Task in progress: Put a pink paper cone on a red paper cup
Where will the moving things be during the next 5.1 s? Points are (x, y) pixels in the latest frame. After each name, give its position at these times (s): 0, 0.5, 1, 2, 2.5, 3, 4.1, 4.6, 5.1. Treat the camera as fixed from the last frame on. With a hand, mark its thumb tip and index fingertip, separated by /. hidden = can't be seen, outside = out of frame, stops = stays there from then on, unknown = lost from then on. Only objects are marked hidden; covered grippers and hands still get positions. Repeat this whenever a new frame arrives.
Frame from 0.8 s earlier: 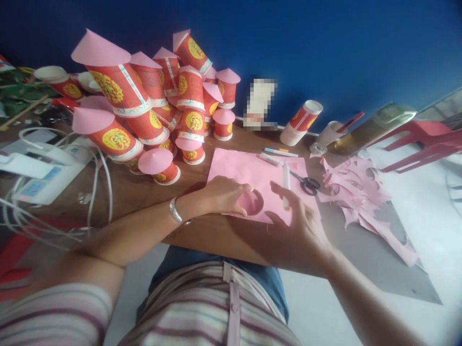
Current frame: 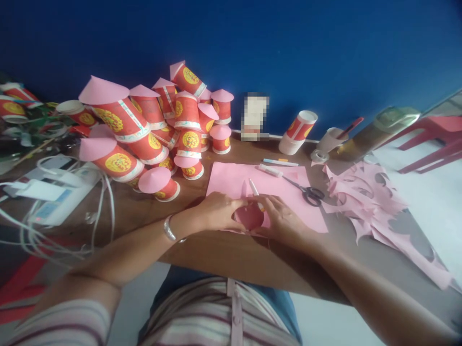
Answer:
white marker with orange end: (256, 192) (256, 194) (246, 193) (225, 193) (229, 194) (226, 199) (231, 250) (236, 257) (208, 200)
left hand: (248, 232)/(252, 202) (240, 195)/(247, 187) (254, 186)/(253, 194) (233, 198)/(233, 196) (238, 199)/(238, 196) (234, 203)/(234, 200) (228, 242)/(233, 240) (234, 251)/(238, 248) (218, 201)/(217, 197)

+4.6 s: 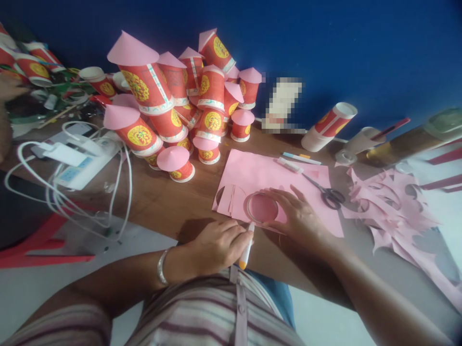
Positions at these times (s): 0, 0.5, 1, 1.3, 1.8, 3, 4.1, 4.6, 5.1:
white marker with orange end: (246, 246) (226, 185) (252, 160) (263, 145) (256, 148) (259, 151) (266, 152) (272, 157) (275, 159)
roll of tape: (261, 209) (261, 207) (290, 180) (281, 184) (274, 186) stops
small marker cap: (305, 157) (305, 157) (305, 157) (305, 157) (305, 157) hidden (289, 162) (282, 165) (282, 169)
left hand: (245, 239)/(249, 237) (238, 188)/(236, 184) (262, 168)/(259, 165) (272, 152)/(267, 151) (262, 153)/(257, 151) (259, 152)/(257, 153) (263, 155)/(261, 155) (268, 163)/(268, 160) (271, 164)/(268, 166)
right hand: (264, 219)/(263, 190) (265, 219)/(266, 188) (287, 193)/(305, 165) (277, 196)/(289, 170) (278, 194)/(278, 178) (309, 155)/(302, 156) (288, 163)/(285, 161) (285, 167)/(281, 164) (282, 169)/(278, 168)

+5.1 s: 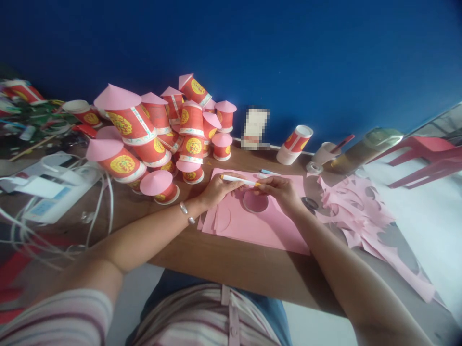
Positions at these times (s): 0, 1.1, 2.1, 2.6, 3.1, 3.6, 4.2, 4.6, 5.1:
white marker with orange end: (242, 181) (271, 168) (275, 170) stops
roll of tape: (255, 201) (255, 201) (255, 201) (255, 201) (253, 201) (310, 176) (315, 185) stops
pink paper sheet with round cutout: (261, 214) (261, 214) (261, 214) (261, 214) (261, 214) (261, 214) (254, 211) (253, 221) (254, 274)
left hand: (247, 181)/(247, 183) (245, 190)/(246, 183) (217, 215)/(220, 203) (223, 238)/(217, 223) (222, 235)/(218, 233) (222, 235)/(220, 232) (225, 235)/(221, 238) (230, 228)/(228, 249) unknown
right hand: (258, 185)/(256, 184) (284, 171)/(279, 167) (289, 193)/(286, 187) (276, 182)/(272, 178) (262, 210)/(255, 210) (308, 185)/(304, 186) (261, 225)/(260, 211) (273, 241)/(266, 237) (311, 269)/(299, 251)

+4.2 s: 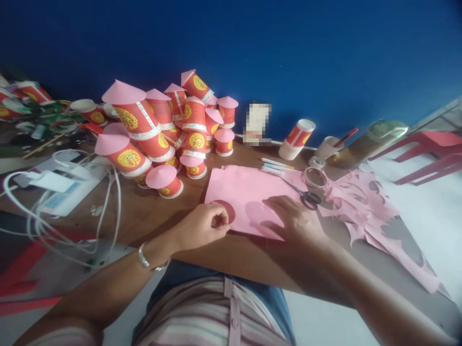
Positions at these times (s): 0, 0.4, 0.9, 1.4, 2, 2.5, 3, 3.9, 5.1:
pink paper sheet with round cutout: (256, 202) (255, 210) (256, 255) (253, 233) (243, 228) (238, 218) (243, 212) (262, 209) (228, 186)
black-handled scissors: (303, 195) (303, 195) (303, 195) (302, 195) (302, 195) (311, 199) (295, 193) (311, 186) (274, 236)
left hand: (227, 227)/(224, 229) (232, 217)/(231, 239) unknown
right hand: (263, 217)/(262, 204) (275, 231)/(268, 228) (311, 253)/(300, 235) (301, 228)/(280, 214) (312, 200)/(307, 196) (307, 207)/(303, 194) (288, 199)/(288, 196) (292, 196)/(301, 192) (278, 244)/(263, 233)

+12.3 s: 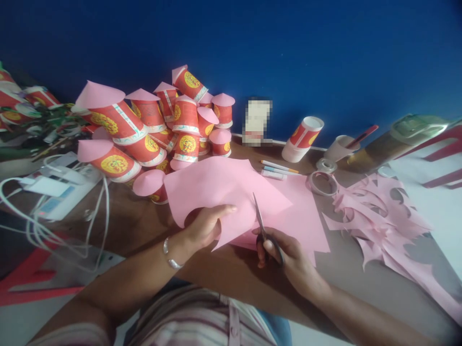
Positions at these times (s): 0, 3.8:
right hand: (262, 238)/(260, 250) (273, 249)/(264, 248)

